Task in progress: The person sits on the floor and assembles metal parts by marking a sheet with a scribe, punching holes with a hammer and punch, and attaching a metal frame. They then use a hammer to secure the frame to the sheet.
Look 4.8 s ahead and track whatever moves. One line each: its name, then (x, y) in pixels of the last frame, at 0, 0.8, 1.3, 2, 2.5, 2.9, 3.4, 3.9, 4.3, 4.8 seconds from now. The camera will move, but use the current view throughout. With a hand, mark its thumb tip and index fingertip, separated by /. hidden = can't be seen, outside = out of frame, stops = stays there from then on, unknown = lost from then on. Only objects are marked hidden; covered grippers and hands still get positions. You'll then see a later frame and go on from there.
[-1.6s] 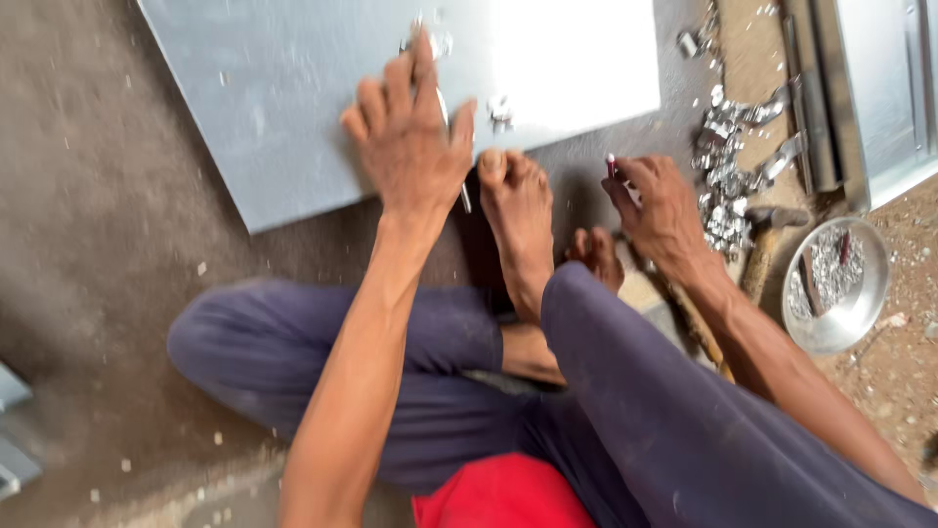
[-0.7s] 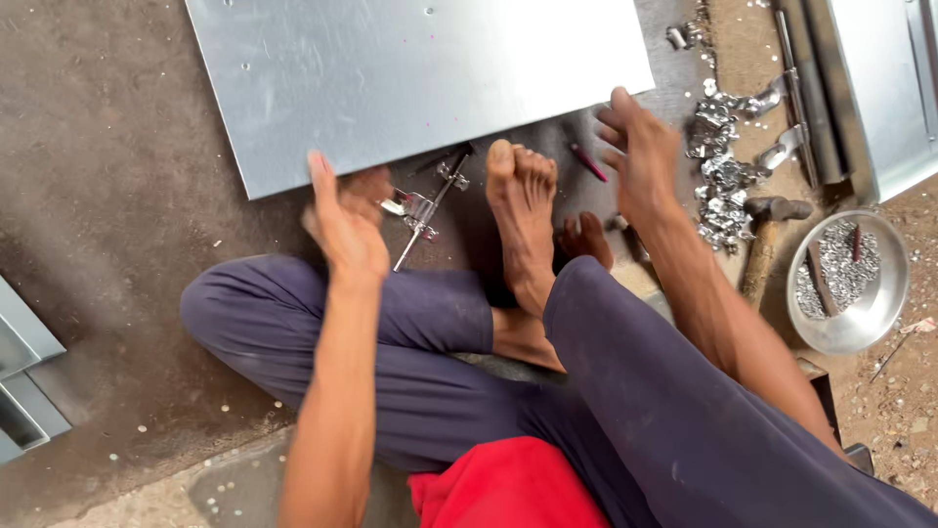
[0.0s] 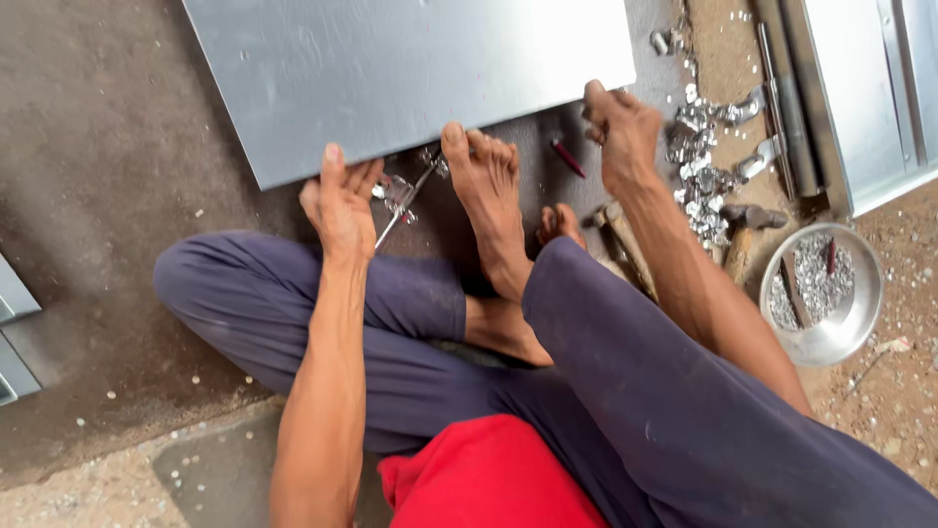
wooden-handled ball-peen hammer: (630, 257) (629, 252) (604, 180) (503, 139) (592, 139) (506, 138) (597, 141) (583, 104) (642, 112) (606, 100)
steel punch: hidden hidden (374, 98) (406, 109) (412, 102) (403, 91) (445, 91) (447, 31) (478, 41) (471, 40)
left hand: (327, 151)/(343, 146) (414, 193)/(418, 171) (407, 125)/(404, 105) (414, 112)/(409, 102) (419, 109)/(417, 95) (412, 93)/(411, 83) (450, 101)/(450, 80) (461, 49)/(463, 39) (484, 58)/(482, 34) (486, 58)/(488, 45)
right hand: (597, 89)/(595, 95) (475, 184)/(468, 155) (598, 258)/(611, 212) (549, 200)/(545, 185) (572, 208)/(568, 188) (551, 204)/(553, 165) (589, 199)/(587, 172) (608, 172)/(606, 164) (618, 156)/(621, 161) (625, 173)/(615, 152)

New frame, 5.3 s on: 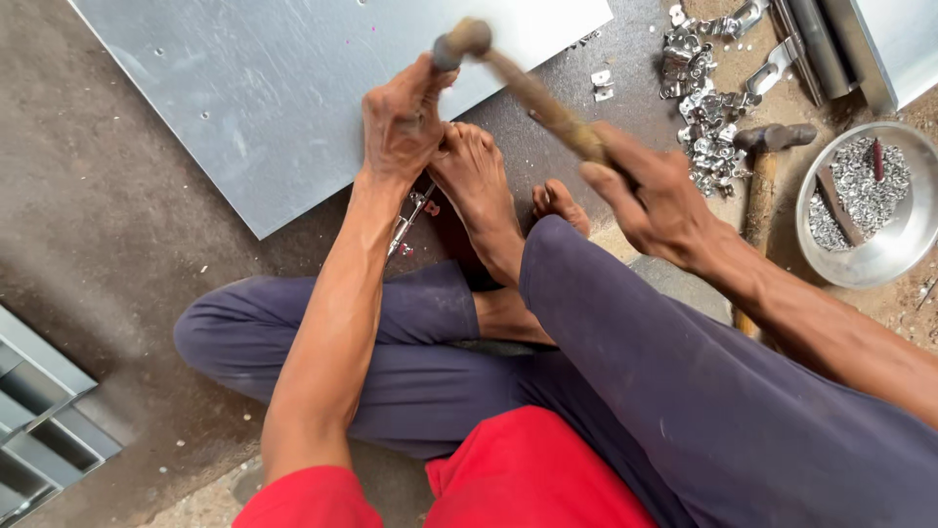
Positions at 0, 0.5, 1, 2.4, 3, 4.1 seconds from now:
wooden-handled ball-peen hammer: (542, 106) (586, 86) (385, 98) (386, 46) (399, 39) (532, 194)
steel punch: (444, 62) (222, 100) (218, 105) (306, 18) (335, 2) hidden
metal latch with sliding rod: (406, 224) (406, 224) (406, 224) (406, 224) (406, 224) (386, 227)
left hand: (445, 68)/(443, 58) (253, 99)/(228, 72) (244, 105)/(257, 92) (305, 23)/(309, 13) (338, 16)/(333, 1) (301, 196)/(295, 192)
right hand: (620, 162)/(613, 161) (613, 160)/(606, 135) (450, 149)/(450, 116) (479, 115)/(480, 97) (483, 110)/(482, 93) (530, 106)/(519, 79)

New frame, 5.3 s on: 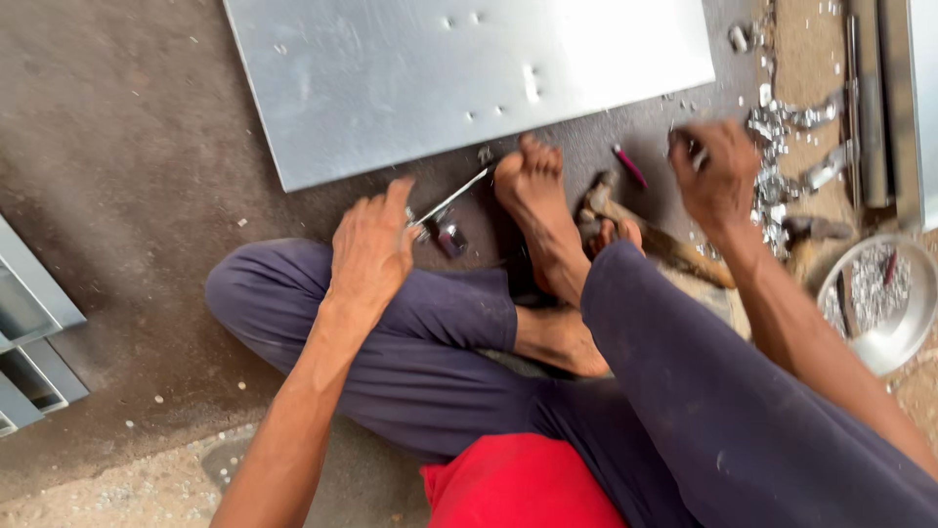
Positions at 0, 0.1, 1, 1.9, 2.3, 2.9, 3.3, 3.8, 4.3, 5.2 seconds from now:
metal latch with sliding rod: (444, 216) (440, 213) (450, 198) (453, 197) (456, 192) (450, 206) (453, 197) (446, 194) (461, 196) (461, 196)
small steel saddle bracket: (416, 227) (408, 223) (421, 206) (413, 209) (423, 209) (422, 206) (414, 220) (374, 233) (466, 131) (488, 120)
left hand: (417, 231)/(412, 178) (419, 230)/(408, 184) (435, 214)/(417, 179) (442, 214)/(422, 196) (431, 223)/(405, 192) (444, 203)/(428, 197) (438, 217)/(423, 207) (401, 235)/(384, 228) (466, 153)/(469, 132) (493, 155)/(492, 133)
right hand: (675, 139)/(677, 137) (653, 156)/(660, 150) (524, 160)/(526, 148) (531, 184)/(528, 172) (496, 190)/(497, 175) (455, 198)/(453, 180) (459, 190)/(460, 176) (457, 188)/(458, 175) (500, 127)/(504, 125) (534, 122)/(533, 115)

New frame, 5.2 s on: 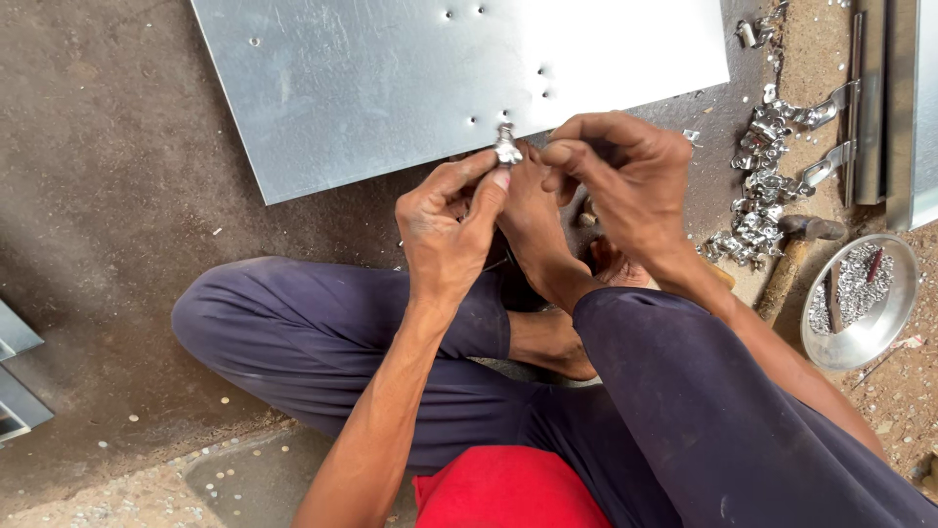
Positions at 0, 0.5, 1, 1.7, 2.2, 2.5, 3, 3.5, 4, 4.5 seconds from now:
small steel saddle bracket: (506, 147) (515, 142) (491, 116) stops
left hand: (503, 177)/(502, 153) (493, 154)/(487, 158) (470, 112)/(470, 107) (467, 113)/(468, 106) (467, 115)/(470, 106) (471, 116)/(471, 104) (471, 116)/(470, 106) (468, 116)/(469, 104) (472, 118)/(469, 101) (476, 119)/(478, 103)
right hand: (550, 143)/(548, 134) (533, 122)/(540, 102) (516, 108)/(509, 95) (510, 105)/(505, 92) (515, 127)/(511, 43) (513, 116)/(512, 57) (510, 126)/(500, 75) (529, 132)/(515, 58) (525, 150)/(531, 78) (519, 151)/(544, 65)

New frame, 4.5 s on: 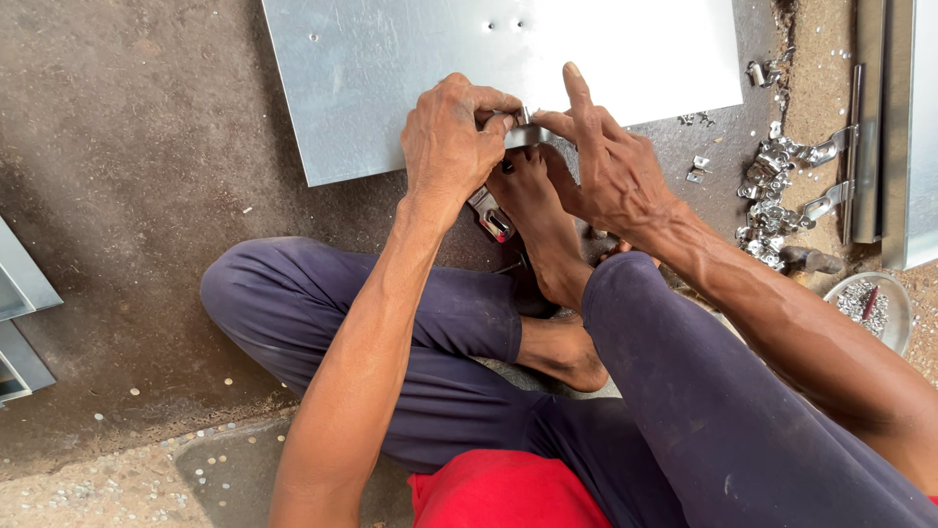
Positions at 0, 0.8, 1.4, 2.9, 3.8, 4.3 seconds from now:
galvanized sheet metal panel: (501, 59) (501, 59) (498, 29) outside (420, 31) (428, 43)
wooden-handled ball-peen hammer: (660, 264) (660, 264) hidden hidden (675, 264) (595, 127)
left hand: (510, 122)/(513, 108) (508, 123)/(511, 113) (491, 177)/(492, 176) outside (476, 127)/(469, 114) (477, 127)/(452, 101)
right hand: (547, 156)/(581, 75) (553, 116)/(574, 39) (549, 189)/(526, 130) (507, 58)/outside (496, 187)/(487, 167) (627, 216)/(619, 223)

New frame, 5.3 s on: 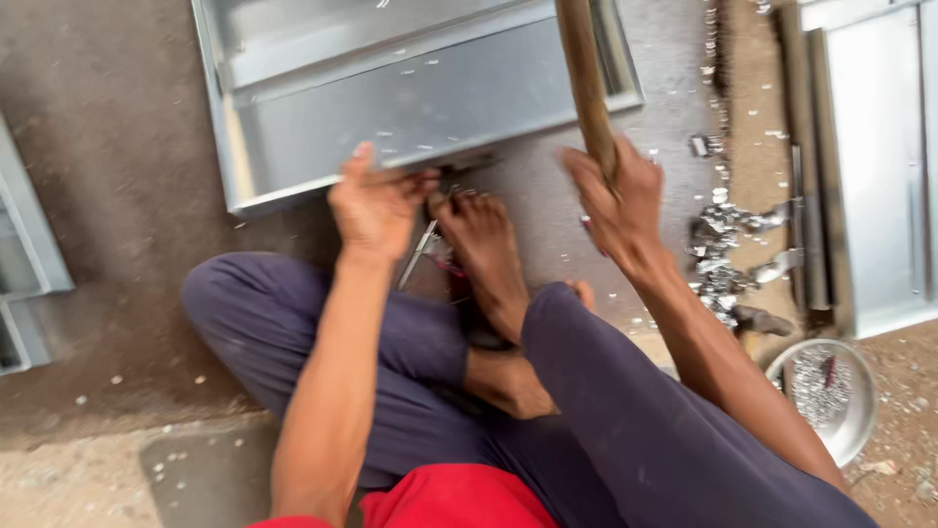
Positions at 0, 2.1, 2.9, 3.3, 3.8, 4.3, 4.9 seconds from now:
galvanized sheet metal panel: (410, 73) (469, 55) stops
wooden-handled ball-peen hammer: (586, 81) (621, 237) (591, 237) (586, 244) (584, 264) (610, 281) (610, 281)
small steel saddle bracket: (643, 224) (643, 224) (643, 224) (643, 224) (643, 224) (661, 232) (566, 203)
left hand: (377, 155)/(398, 149) (293, 274)/(266, 263) (367, 472)/(367, 474) (327, 469)/(326, 470) (126, 371)/(114, 366) (593, 224)/(600, 199) (566, 214)/(563, 183)
right hand: (525, 171)/(553, 161) (455, 225)/(442, 198) (447, 216)/(436, 184) (447, 215)/(442, 185) (464, 226)/(447, 188) (650, 236)/(660, 220) (663, 173)/(667, 172)

